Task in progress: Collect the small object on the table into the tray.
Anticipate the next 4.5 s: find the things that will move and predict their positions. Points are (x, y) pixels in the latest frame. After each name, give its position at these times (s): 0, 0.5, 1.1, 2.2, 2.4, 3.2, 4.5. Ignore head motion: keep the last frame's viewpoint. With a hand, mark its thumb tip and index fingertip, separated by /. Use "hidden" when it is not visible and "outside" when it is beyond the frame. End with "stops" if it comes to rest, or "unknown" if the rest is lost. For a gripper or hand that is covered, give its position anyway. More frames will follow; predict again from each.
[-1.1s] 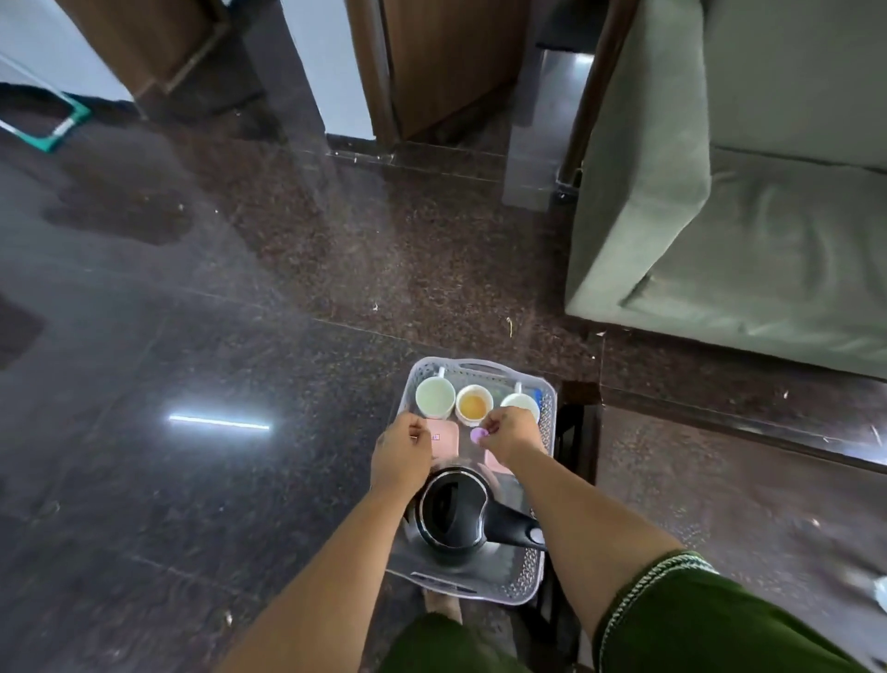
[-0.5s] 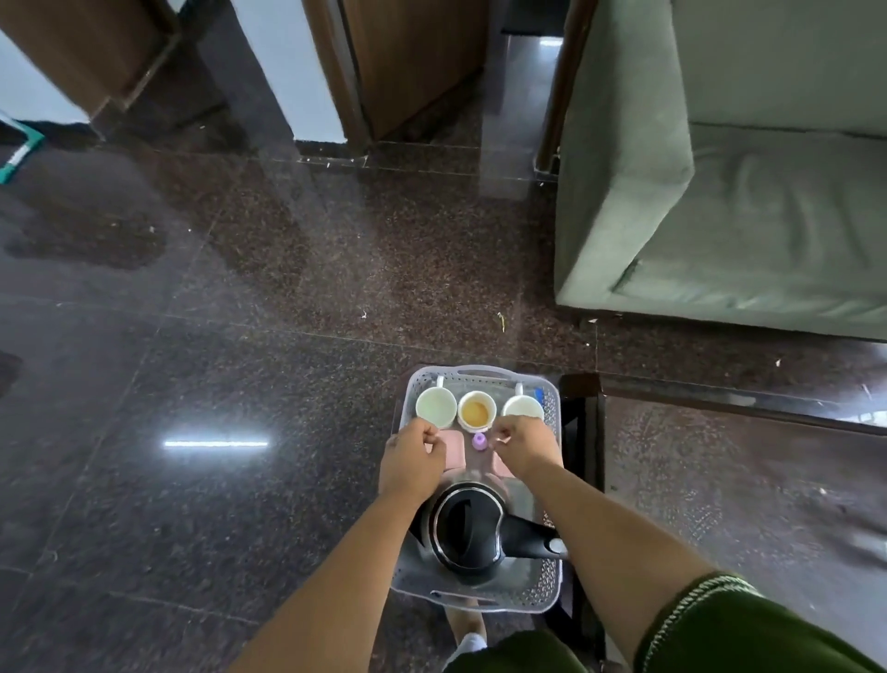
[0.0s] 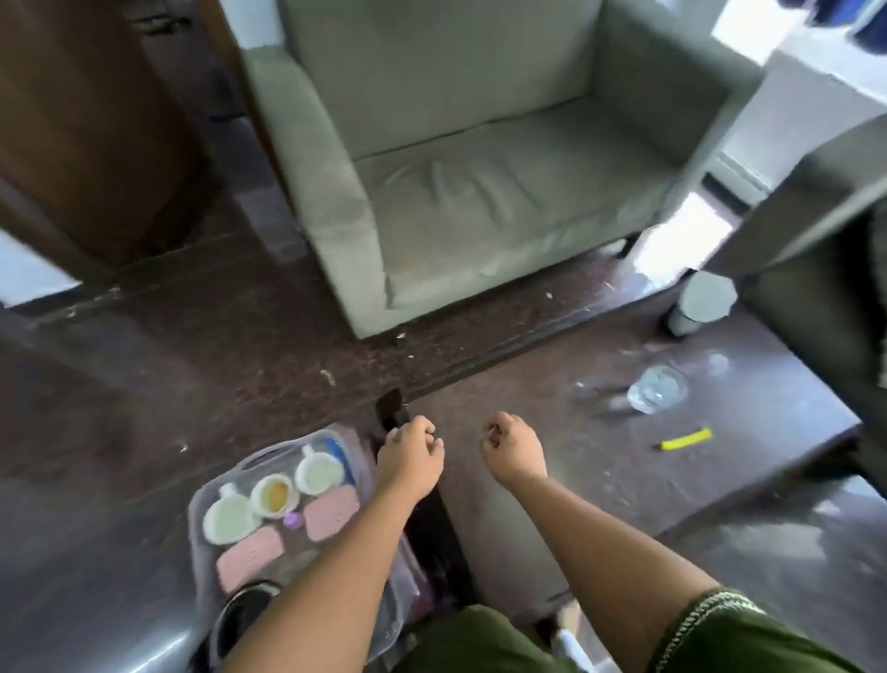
yellow plastic stick: (686, 440) (686, 440) (657, 441) (326, 524) (326, 536) (345, 546) (345, 546)
left hand: (435, 436)/(431, 430) (649, 434)/(631, 416) (608, 431)/(583, 411) (240, 540)/(242, 532) (233, 540)/(233, 531) (234, 526)/(231, 518) (241, 529)/(236, 519)
right hand: (488, 440)/(488, 439) (667, 444)/(678, 427) (645, 457)/(644, 464) (339, 535)/(331, 528) (338, 528)/(328, 526) (334, 522)/(324, 516) (335, 531)/(322, 536)

